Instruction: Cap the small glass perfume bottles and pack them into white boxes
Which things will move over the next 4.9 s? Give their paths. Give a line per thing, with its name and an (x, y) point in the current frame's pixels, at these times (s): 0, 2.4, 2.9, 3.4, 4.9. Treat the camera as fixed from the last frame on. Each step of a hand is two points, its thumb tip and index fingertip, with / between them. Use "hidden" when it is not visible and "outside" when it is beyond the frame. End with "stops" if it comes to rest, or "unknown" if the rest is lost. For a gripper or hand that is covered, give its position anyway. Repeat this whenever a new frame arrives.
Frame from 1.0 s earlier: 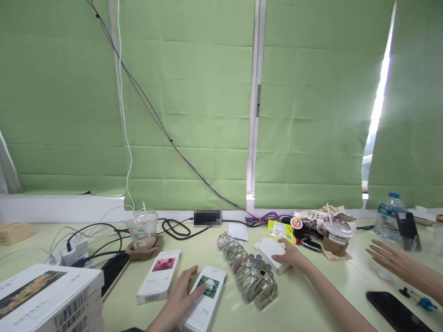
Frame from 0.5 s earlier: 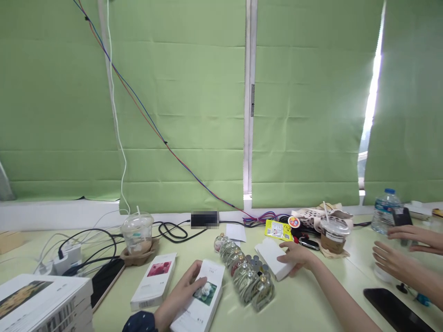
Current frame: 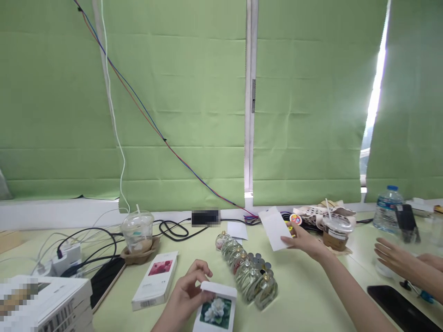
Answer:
white cardboard box insert: hidden (225, 270) (224, 268) (225, 268) (226, 284)

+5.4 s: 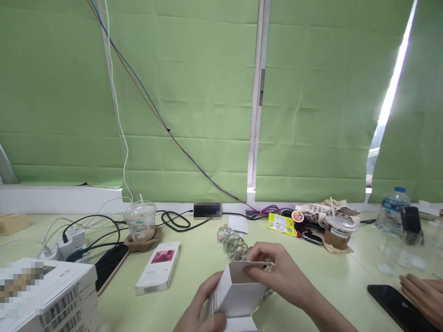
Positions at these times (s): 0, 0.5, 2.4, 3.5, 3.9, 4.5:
white box with green flower picture: hidden (232, 321) (169, 270) (163, 268) stops
white box with pink flower picture: (159, 267) (159, 267) (159, 267) hidden hidden (209, 310)
white cardboard box insert: (239, 290) (227, 302) hidden hidden hidden hidden
white cardboard box insert: (238, 224) (238, 224) (238, 224) hidden (263, 217) (277, 240)
right hand: (248, 271)/(250, 272) (234, 298)/(231, 293) (249, 244)/(242, 237) unknown

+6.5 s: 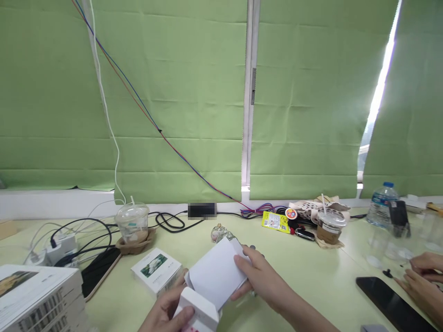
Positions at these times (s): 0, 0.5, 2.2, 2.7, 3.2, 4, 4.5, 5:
white box with pink flower picture: (197, 315) (194, 318) hidden hidden hidden (191, 329) (190, 328) (189, 326)
white cardboard box insert: (217, 272) (218, 276) (220, 296) (200, 298) (203, 308) (224, 275) (230, 305) (221, 301)
left hand: (195, 302)/(196, 295) (196, 302)/(197, 313) unknown
right hand: (231, 255)/(227, 251) (233, 262)/(227, 268) (228, 276)/(236, 294) (211, 303)/(212, 305) (220, 288)/(219, 299) (250, 233)/(252, 244) (242, 249)/(242, 260) (244, 257)/(238, 255)

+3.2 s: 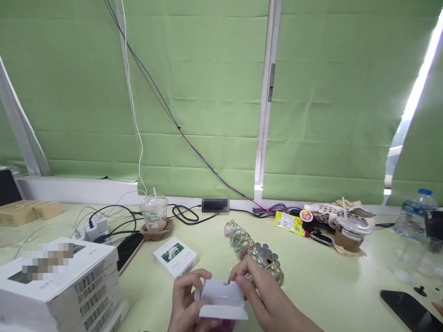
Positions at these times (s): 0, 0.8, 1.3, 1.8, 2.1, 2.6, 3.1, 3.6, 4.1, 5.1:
white box with pink flower picture: hidden (210, 311) (209, 309) (208, 308) (207, 307) (209, 306) (214, 308) (214, 306) (207, 302) (174, 250)
white cardboard box insert: (222, 293) (242, 266) (249, 294) (241, 289) (240, 281) (243, 284) (243, 289) (237, 294) (228, 306) hidden
right hand: (238, 277)/(237, 288) (268, 229)/(269, 239) (260, 243)/(259, 254) (263, 250)/(256, 248) (253, 303)/(249, 246) (253, 309)/(245, 256) outside/(241, 264) outside/(232, 281) (231, 297)/(232, 296) outside

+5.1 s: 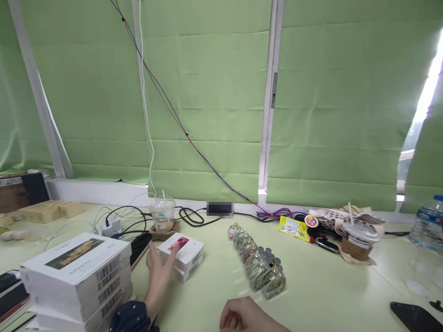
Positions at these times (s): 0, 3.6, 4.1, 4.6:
white box with pink flower picture: (181, 250) (172, 240) stops
stack of white boxes with yellow flower picture: (80, 284) hidden hidden (142, 260)

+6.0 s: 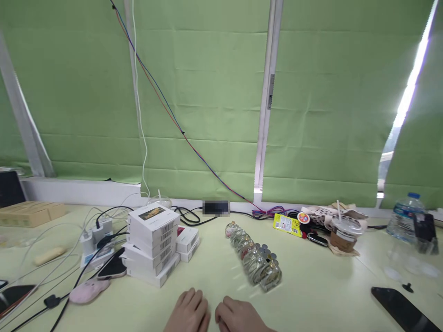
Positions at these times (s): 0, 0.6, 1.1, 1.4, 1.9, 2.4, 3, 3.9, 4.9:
round ornament with green cord and gold top: (270, 277) (268, 276) (259, 284) (259, 286) (258, 286) (260, 291) (261, 296) stops
small glass bottle of yellow perfume: hidden hidden (275, 263) (275, 264) (286, 251) (277, 265) (283, 266) (279, 263) hidden
left hand: (208, 310)/(211, 311) (254, 276)/(250, 281) (259, 288)/(257, 268) (259, 288)/(259, 275) (260, 286)/(259, 276) (262, 292)/(261, 282) (262, 300)/(261, 283) (261, 300)/(261, 274) (265, 302)/(269, 286)
right hand: (223, 328)/(217, 323) (280, 276)/(272, 260) (284, 273)/(275, 265) (278, 267)/(279, 265) (283, 239)/(286, 253) (275, 263)/(279, 263) (284, 243)/(285, 248) (276, 266)/(272, 263) (262, 291)/(263, 273)

